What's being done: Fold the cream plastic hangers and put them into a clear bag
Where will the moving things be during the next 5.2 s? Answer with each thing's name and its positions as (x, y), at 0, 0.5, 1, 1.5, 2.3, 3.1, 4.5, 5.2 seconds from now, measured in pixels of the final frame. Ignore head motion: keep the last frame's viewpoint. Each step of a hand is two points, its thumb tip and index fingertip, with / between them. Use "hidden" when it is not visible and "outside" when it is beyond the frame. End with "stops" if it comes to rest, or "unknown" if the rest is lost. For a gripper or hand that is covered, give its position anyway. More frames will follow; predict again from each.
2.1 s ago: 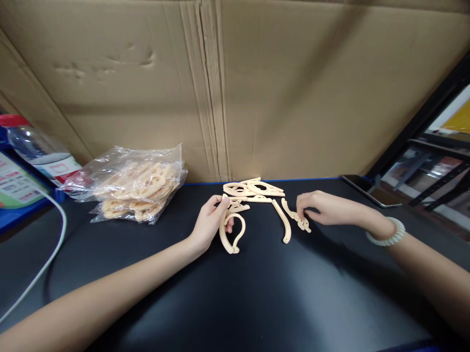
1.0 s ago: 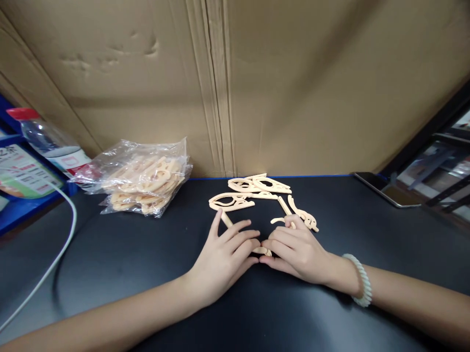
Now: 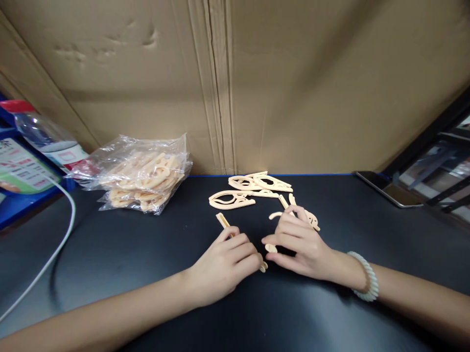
cream plastic folding hanger: (236, 240) (243, 221) (244, 218) (240, 215) (240, 227) stops
cream plastic hanger hook: (280, 220) (271, 215) (274, 215) (267, 220) stops
cream plastic folding hanger: (231, 199) (231, 199) (231, 199) (231, 199) (231, 199) (226, 193) (259, 241) (264, 244)
left hand: (253, 259)/(257, 270) (252, 248)/(260, 252) (254, 247)/(258, 248) (251, 241)/(256, 242) (252, 249)/(263, 240) (219, 202)/(221, 195) (240, 231)/(243, 220) (245, 241)/(247, 233)
right hand: (266, 253)/(266, 248) (267, 238)/(264, 234) (266, 236)/(264, 234) (307, 233)/(289, 205) (284, 240)/(274, 225) (292, 228)/(290, 228) (277, 241)/(268, 226) (286, 224)/(295, 219)

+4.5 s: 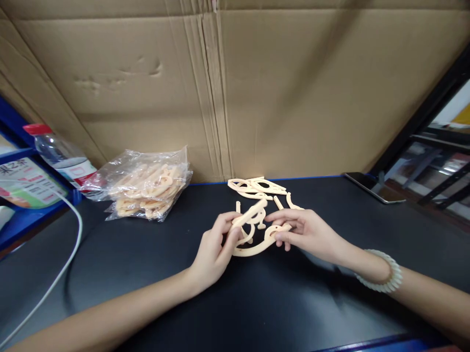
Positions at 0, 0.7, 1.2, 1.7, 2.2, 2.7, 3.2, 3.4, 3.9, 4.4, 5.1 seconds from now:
cream plastic folding hanger: (253, 231) (256, 232) (255, 246) (242, 263) (240, 271) (233, 270) (234, 250) (235, 250) (230, 261) (245, 243) (244, 235)
small cream hanger extension: hidden (294, 197) (294, 217) (288, 237) (288, 260) (302, 253) (299, 203) (295, 208) stops
curved cream hanger arm: hidden hidden hidden hidden hidden hidden hidden hidden (245, 253) (269, 232) (284, 228)
left hand: (239, 229)/(241, 219) (243, 237)/(245, 230) (246, 239)/(258, 233) (261, 245)/(262, 255) (258, 251)/(251, 267) (258, 243)/(253, 262) (245, 222)/(256, 228) (244, 221)/(255, 224) (252, 234)/(259, 225) (250, 225)/(254, 232) (250, 227)/(254, 242)
right hand: (271, 236)/(264, 224) (278, 219)/(287, 216) (274, 234)/(282, 232) (272, 237)/(263, 241) (276, 251)/(265, 256) (289, 235)/(277, 240) (303, 211)/(292, 190) (300, 209)/(291, 190) (256, 287)/(248, 278) (264, 253)/(262, 254) (274, 240)/(273, 252)

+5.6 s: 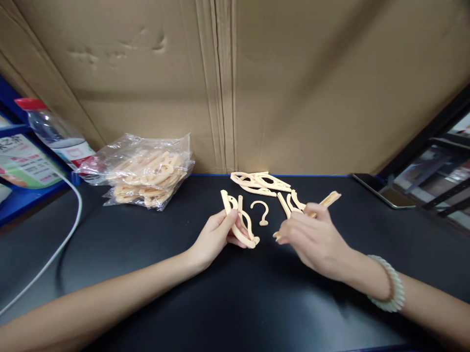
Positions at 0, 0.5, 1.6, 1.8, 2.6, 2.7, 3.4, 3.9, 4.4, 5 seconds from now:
cream plastic folding hanger: (239, 226) (239, 223) (243, 234) (245, 236) (246, 232) (246, 235) (247, 246) (225, 242) (229, 233) (249, 243)
curved cream hanger arm: (311, 214) (276, 209) (284, 213) stops
small cream hanger extension: hidden hidden hidden hidden (286, 240) (286, 249) (280, 242) (312, 194) (303, 209) (307, 208)
cream plastic hanger hook: (248, 224) (248, 221) (264, 227) (260, 236) (241, 290) (241, 285) (241, 274) (237, 246) (244, 226) (278, 223)
left hand: (243, 208)/(242, 227) (242, 207)/(242, 225) (249, 218)/(249, 221) (251, 221)/(251, 224) (247, 227)/(253, 216) (248, 231)/(256, 220) (254, 240)/(247, 249) (243, 209)/(240, 221) (231, 200)/(229, 209) (242, 216)/(233, 195)
right hand: (286, 229)/(283, 238) (280, 229)/(277, 237) (269, 255)/(254, 253) (270, 255)/(254, 242) (273, 226)/(268, 223) (270, 230)/(266, 235) (270, 243)/(275, 259) (310, 195)/(297, 197) (309, 203)/(293, 210) (272, 262)/(271, 254)

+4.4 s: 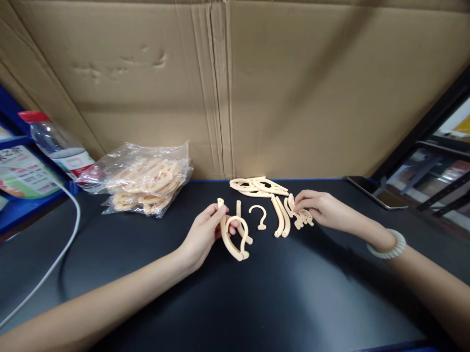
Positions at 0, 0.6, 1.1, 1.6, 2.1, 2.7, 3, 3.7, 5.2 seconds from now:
cream plastic folding hanger: (228, 239) (248, 248) (240, 246) (236, 249) (225, 226) (236, 216) stops
cream plastic folding hanger: (269, 188) (269, 188) (269, 188) (269, 188) (269, 188) (269, 188) (269, 188) (269, 188) (273, 179)
cream plastic hanger hook: (242, 231) (275, 227) (278, 236) (278, 238) (273, 207) (262, 212) stops
left hand: (230, 206)/(227, 214) (240, 221)/(232, 201) (263, 267)/(263, 263) (265, 272)/(254, 278) (246, 249)/(246, 250) (243, 243)/(248, 242) (247, 242)/(250, 239) (244, 235)/(246, 234) (245, 245)/(252, 239)
right hand: (305, 207)/(290, 214) (270, 266)/(269, 258) (265, 268)/(274, 269) (265, 280)/(273, 273) (270, 231)/(265, 227) (263, 233)/(260, 228) (285, 219)/(284, 211) (298, 231)/(292, 218) (283, 173)/(283, 173)

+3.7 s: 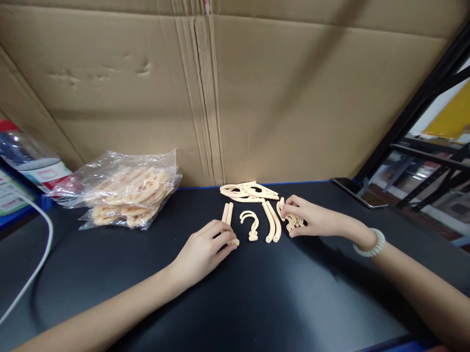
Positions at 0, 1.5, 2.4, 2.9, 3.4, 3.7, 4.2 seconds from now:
cream plastic folding hanger: (259, 193) (262, 185) (235, 250) (253, 256) (236, 286) (230, 293) (233, 295)
small cream hanger extension: hidden hidden hidden (291, 215) (277, 249) (282, 253) (292, 294)
left hand: (234, 243)/(237, 242) (235, 255)/(243, 247) (214, 234)/(217, 244) (250, 266)/(245, 269) (256, 267)/(259, 268) (255, 269)/(249, 288) (257, 273)/(247, 292)
right hand: (289, 235)/(283, 222) (272, 179)/(273, 178) (271, 244)/(268, 246) (272, 238)/(279, 234) (262, 259)/(261, 259) (261, 264)/(257, 271) (268, 275)/(262, 288)

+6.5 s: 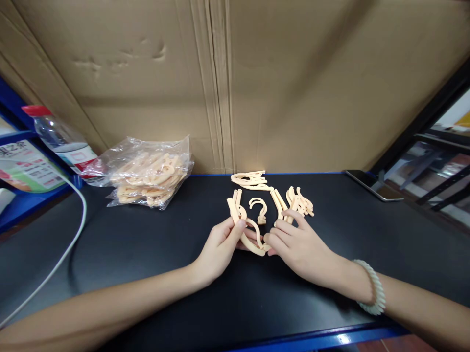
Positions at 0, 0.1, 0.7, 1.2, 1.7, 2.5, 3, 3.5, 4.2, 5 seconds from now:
cream plastic folding hanger: (249, 235) (249, 235) (247, 236) (245, 232) (247, 234) (247, 239) (249, 239) (249, 231) (248, 239) (239, 256)
curved cream hanger arm: (287, 221) (288, 221) (286, 218) (304, 198) (271, 203) (279, 204) stops
small cream hanger extension: hidden hidden hidden hidden hidden hidden hidden (280, 228) (287, 255) (294, 219)
left hand: (252, 219)/(255, 228) (251, 219)/(255, 229) (251, 222)/(256, 230) (246, 216)/(253, 228) (248, 217)/(254, 229) (254, 221)/(255, 224) (255, 224)/(257, 227) (254, 224)/(253, 231) (249, 235)/(253, 231) (256, 233)/(257, 247)
right hand: (268, 241)/(273, 247) (268, 242)/(273, 248) (273, 244)/(275, 251) (285, 216)/(285, 220) (272, 222)/(269, 226) (269, 250)/(261, 253) (274, 245)/(258, 221) (278, 222)/(269, 211) (269, 233)/(262, 244) (292, 221)/(285, 229)

